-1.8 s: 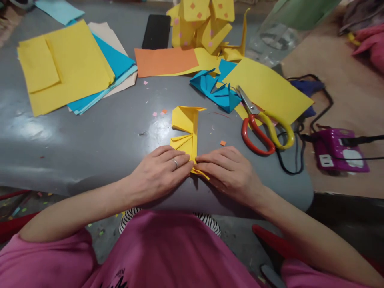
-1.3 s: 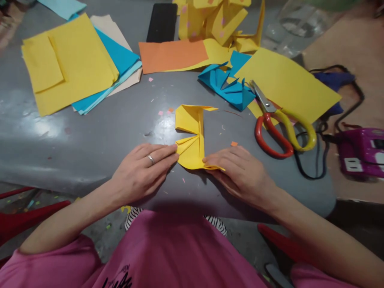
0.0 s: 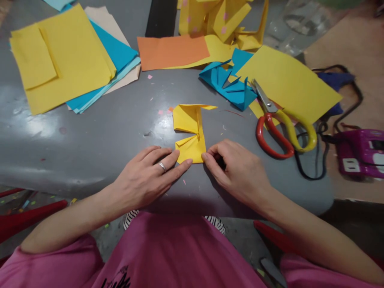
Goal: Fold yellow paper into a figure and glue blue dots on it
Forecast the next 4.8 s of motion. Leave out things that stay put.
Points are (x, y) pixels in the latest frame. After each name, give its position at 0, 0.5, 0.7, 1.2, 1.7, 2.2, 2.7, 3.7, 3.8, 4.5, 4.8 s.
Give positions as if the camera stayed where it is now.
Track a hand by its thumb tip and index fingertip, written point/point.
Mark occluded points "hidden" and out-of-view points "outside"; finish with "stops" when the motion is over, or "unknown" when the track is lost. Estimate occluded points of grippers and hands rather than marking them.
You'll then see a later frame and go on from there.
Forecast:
yellow folded paper glasses: (191, 134) (192, 135) (194, 134) (196, 136) (198, 142) (199, 139) (199, 139) (199, 124) (208, 114) (200, 106) (200, 109)
left hand: (174, 172)/(191, 161) (181, 168)/(190, 158) (186, 160)/(189, 157) (184, 162)/(184, 160) (182, 164)/(181, 164) (187, 163)/(181, 164) (188, 164)/(193, 157) (193, 150)/(196, 145) (193, 138)/(193, 133) (173, 84)/(174, 97) (175, 88)/(176, 95)
right hand: (205, 152)/(210, 160) (203, 163)/(200, 159) (204, 162)/(203, 159) (205, 156)/(207, 141) (208, 172)/(200, 171) (202, 168)/(208, 173) (203, 168)/(203, 153) (212, 157)/(210, 142) (222, 143)/(240, 107) (231, 96)/(236, 85) (229, 100)/(223, 98)

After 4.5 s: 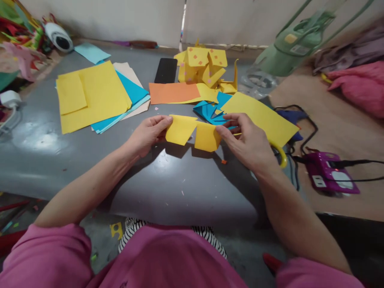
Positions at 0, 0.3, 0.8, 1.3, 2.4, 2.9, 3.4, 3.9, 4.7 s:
yellow folded paper glasses: (193, 132) (194, 134) (195, 136) (194, 137) (191, 145) (191, 141) (190, 145) (191, 146) (198, 145)
left hand: (174, 117)/(175, 125) (175, 119)/(176, 123) (176, 124)/(178, 130) (177, 124)/(176, 131) (188, 133)/(185, 136) (190, 132)/(189, 134) (190, 132)/(193, 132) (188, 134)/(193, 136) (193, 141)/(188, 140)
right hand: (215, 126)/(219, 119) (213, 129)/(210, 127) (212, 130)/(210, 129) (214, 125)/(207, 129) (187, 132)/(187, 136) (190, 132)/(191, 133) (191, 134)/(187, 136) (191, 135)/(188, 138) (193, 130)/(196, 136)

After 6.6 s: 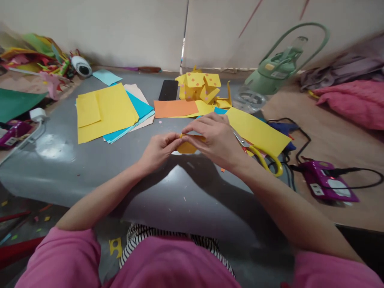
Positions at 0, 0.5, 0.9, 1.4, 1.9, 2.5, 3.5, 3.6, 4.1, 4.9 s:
yellow folded paper glasses: (188, 146) (186, 149) (196, 149) (199, 153) (195, 154) (201, 149) (200, 150) (201, 151) (202, 155) (191, 128)
left hand: (185, 138)/(185, 144) (185, 144)/(188, 148) (186, 144)/(187, 145) (187, 146)/(188, 149) (184, 142)/(185, 148) (190, 143)/(185, 148) (188, 144)/(186, 143) (189, 144)/(186, 143) (190, 145)/(187, 148) (173, 130)/(169, 129)
right hand: (186, 133)/(185, 132) (183, 139)/(186, 143) (189, 133)/(186, 134) (190, 135)/(189, 139) (186, 136)/(185, 141) (190, 133)/(192, 143) (190, 133)/(188, 139) (190, 133)/(189, 140) (189, 135)/(188, 143) (209, 117)/(205, 110)

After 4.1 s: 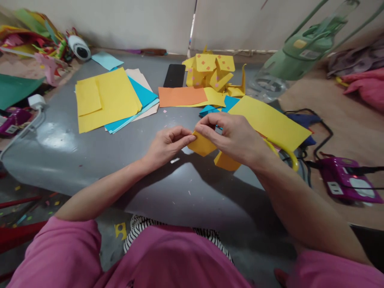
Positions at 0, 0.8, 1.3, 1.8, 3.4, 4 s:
yellow folded paper glasses: (211, 149) (200, 118) (193, 111) (194, 115) (187, 115) (187, 115)
left hand: (198, 137)/(195, 140) (179, 121)/(175, 120) (173, 109)/(173, 107) (173, 94)/(175, 97) (156, 110)/(159, 103) (166, 116)/(166, 115)
right hand: (198, 126)/(196, 135) (221, 105)/(217, 98) (214, 109)/(213, 102) (213, 117)/(211, 104) unknown

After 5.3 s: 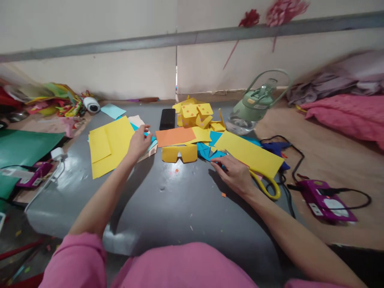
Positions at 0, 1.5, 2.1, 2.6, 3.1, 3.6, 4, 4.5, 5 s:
orange paper strip: (175, 136) (175, 203) (171, 139) (173, 139) (170, 140) (167, 143) stops
blue paper strip: (215, 137) (215, 137) (215, 137) (215, 137) (216, 136) (229, 125) (230, 116) (200, 172) (175, 192)
wide yellow paper sheet: (250, 154) (250, 154) (255, 157) (248, 156) (238, 153) stops
left hand: (153, 136)/(152, 130) (173, 186)/(173, 188) (156, 131)/(156, 128) (155, 135)/(153, 126) (158, 139)/(155, 126) (162, 142)/(162, 131) (164, 142)/(165, 132) (187, 186)/(183, 182) (167, 178)/(169, 176)
right hand: (212, 163)/(210, 163) (197, 194)/(191, 184) (216, 138)/(213, 136) (211, 139)/(212, 133) (212, 134)/(213, 130) (224, 107)/(226, 107) (234, 94)/(232, 102) (209, 155)/(216, 152) (202, 179)/(203, 174)

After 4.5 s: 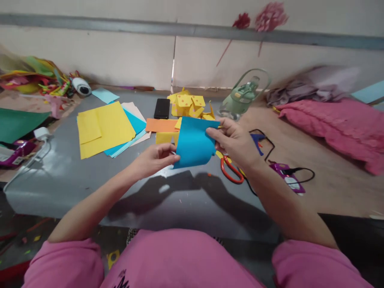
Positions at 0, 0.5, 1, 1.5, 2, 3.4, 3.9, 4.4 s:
blue paper strip: (196, 142) (169, 170) (173, 168) (176, 164) (175, 159) (176, 159) stops
left hand: (183, 157)/(178, 157) (162, 158)/(163, 158) (163, 161)/(165, 158) (169, 193)/(170, 193) (170, 189)/(168, 190) stops
right hand: (203, 131)/(209, 131) (193, 159)/(194, 156) (176, 193)/(168, 190) (189, 193)/(187, 192) (186, 187)/(187, 188) (184, 186)/(187, 188) stops

